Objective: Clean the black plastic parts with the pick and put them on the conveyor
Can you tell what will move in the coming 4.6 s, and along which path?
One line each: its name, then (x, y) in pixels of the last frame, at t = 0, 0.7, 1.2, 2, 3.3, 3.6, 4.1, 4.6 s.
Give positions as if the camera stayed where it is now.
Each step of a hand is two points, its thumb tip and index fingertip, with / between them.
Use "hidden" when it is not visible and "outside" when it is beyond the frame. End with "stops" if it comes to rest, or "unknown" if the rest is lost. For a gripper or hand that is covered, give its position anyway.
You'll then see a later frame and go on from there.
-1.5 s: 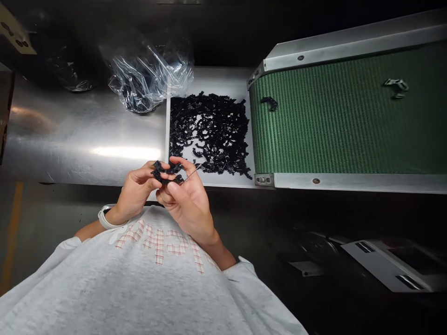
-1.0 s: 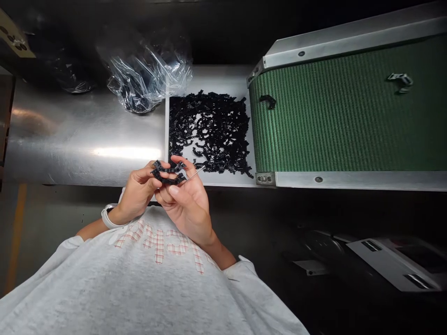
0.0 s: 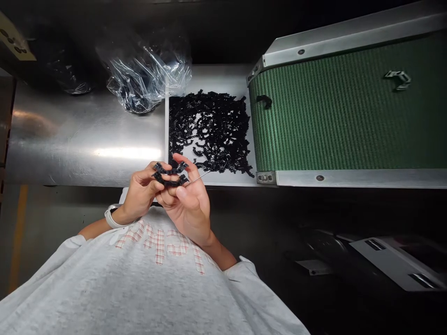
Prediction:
thin metal pick: (193, 180) (193, 178) (193, 176) (207, 182) (204, 186) (203, 190) (205, 195) (205, 195)
bunch of curved black plastic parts: (170, 174) (169, 174) (169, 173) (169, 186) (168, 188) (168, 191) (165, 195) (166, 198)
left hand: (162, 183)/(166, 181) (161, 183)/(164, 182) (161, 178)/(164, 183) (157, 189)/(163, 195) (159, 194)/(166, 199) (159, 194)/(167, 200) (153, 197)/(162, 203) (157, 207)/(161, 208)
right hand: (173, 183)/(174, 157) (168, 184)/(172, 157) (173, 175)/(169, 164) (187, 176)/(177, 183) (183, 188)/(181, 188) (181, 190)/(182, 193) (188, 189)/(181, 197) (178, 194)/(185, 204)

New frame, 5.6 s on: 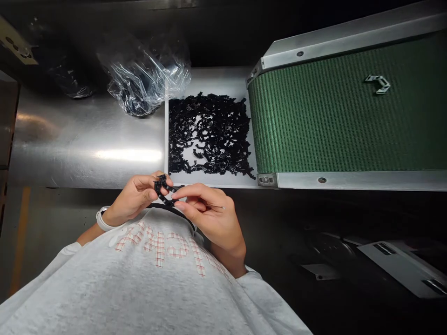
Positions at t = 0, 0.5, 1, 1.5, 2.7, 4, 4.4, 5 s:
thin metal pick: (208, 206) (211, 194) (205, 178) hidden hidden (194, 169) (193, 176) (196, 186)
bunch of curved black plastic parts: (165, 189) (172, 185) (161, 86) (145, 80) hidden hidden hidden hidden
bunch of curved black plastic parts: hidden hidden hidden hidden (181, 173) (181, 174) (175, 181) (167, 177)
left hand: (159, 191)/(164, 197) (164, 179)/(169, 191) (169, 91)/(169, 92) (154, 87)/(152, 79) (115, 197)/(119, 188) (177, 175)/(178, 181) (169, 170)/(168, 177) (155, 183)/(162, 179)
right hand: (169, 201)/(169, 203) (184, 181)/(190, 198) (189, 169)/(193, 185) (188, 165)/(189, 168) (174, 179)/(177, 175) (184, 176)/(182, 181) (179, 184)/(175, 185) (174, 184)/(179, 186)

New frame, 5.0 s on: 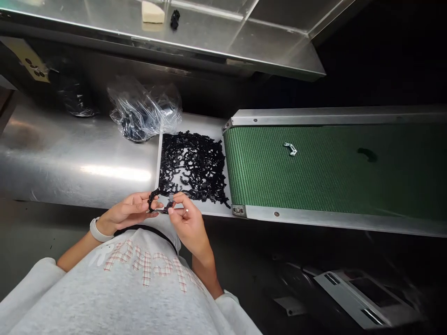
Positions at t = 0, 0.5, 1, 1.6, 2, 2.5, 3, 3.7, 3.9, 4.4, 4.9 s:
thin metal pick: (184, 211) (189, 214) (180, 218) (186, 219) (204, 206) (202, 225) (208, 239) (186, 232) (184, 231) (183, 230) (182, 225)
bunch of curved black plastic parts: (159, 201) (162, 201) (160, 206) (157, 211) (154, 206) (153, 209) (152, 212) (155, 211) (155, 211) (156, 209) (155, 206)
left hand: (149, 206)/(155, 202) (147, 201)/(150, 205) (151, 206)/(153, 211) (147, 217)/(153, 218) (145, 206)/(149, 212) (141, 207)/(144, 214) (140, 210)/(146, 217) (147, 208)/(154, 215) (147, 208)/(155, 214) (149, 210)/(154, 218) (149, 209)/(158, 214)
right hand: (165, 208)/(169, 210) (172, 205)/(174, 206) (161, 208)/(162, 209) (172, 211)/(167, 207) (202, 205)/(187, 203) (196, 221)/(195, 218) (197, 235)/(193, 229) (174, 224)/(166, 227) (172, 223)/(165, 226) (170, 220)/(167, 222) (173, 215)/(165, 217)

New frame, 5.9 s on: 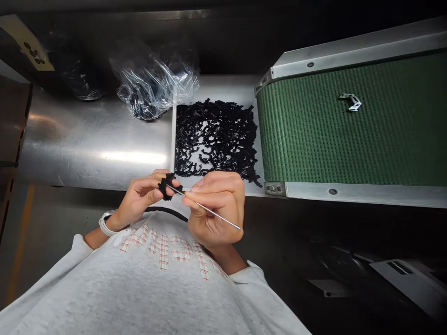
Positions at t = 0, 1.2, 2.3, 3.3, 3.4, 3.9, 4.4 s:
thin metal pick: (204, 207) (202, 207) (206, 210) (213, 215) (212, 214) (206, 213) (209, 210)

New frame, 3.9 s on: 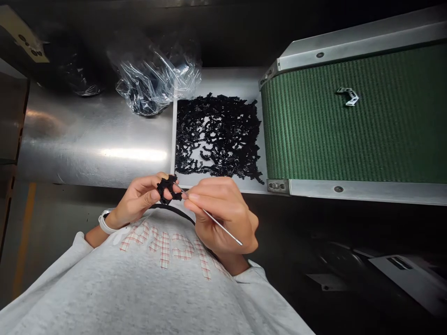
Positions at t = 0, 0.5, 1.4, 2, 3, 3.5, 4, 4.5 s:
thin metal pick: (208, 214) (211, 211) (211, 202) (212, 201) (211, 208) (209, 174) (200, 177) (200, 173)
left hand: (160, 191)/(169, 199) (161, 193)/(170, 200) (165, 190)/(172, 199) (163, 188)/(172, 198) (163, 191)/(171, 202) (155, 186)/(159, 199) (159, 187)/(162, 200) (162, 188)/(164, 198)
right hand: (187, 200)/(182, 202) (194, 195)/(185, 200) (187, 190)/(188, 195) (189, 188)/(190, 194) (188, 193)/(186, 198) (204, 176)/(190, 185) (180, 192)/(178, 186) (183, 185)/(181, 185)

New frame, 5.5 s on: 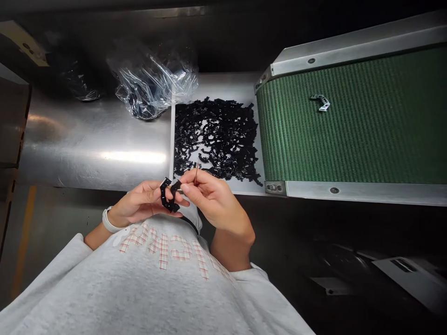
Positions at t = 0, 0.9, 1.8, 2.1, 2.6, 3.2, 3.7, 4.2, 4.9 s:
thin metal pick: (196, 175) (187, 179) (193, 176) (194, 177) (188, 189) hidden hidden hidden (199, 194)
bunch of curved black plastic parts: (170, 195) (171, 201) (172, 200) (173, 199) (167, 184) (169, 182) (170, 184) (168, 189) (165, 193)
left hand: (161, 189)/(167, 201) (166, 198)/(170, 210) (162, 190)/(170, 204) (164, 191)/(179, 200) (157, 182)/(163, 191) (160, 184)/(167, 188) (158, 182)/(168, 182) (161, 195)/(177, 193) (162, 200)/(183, 197)
right hand: (178, 185)/(180, 189) (169, 192)/(174, 196) (175, 182)/(187, 194) (176, 181)/(187, 193) (182, 190)/(177, 200) (171, 189)/(162, 191) (177, 185)/(174, 187) (176, 192)/(172, 195) (177, 202)/(176, 197)

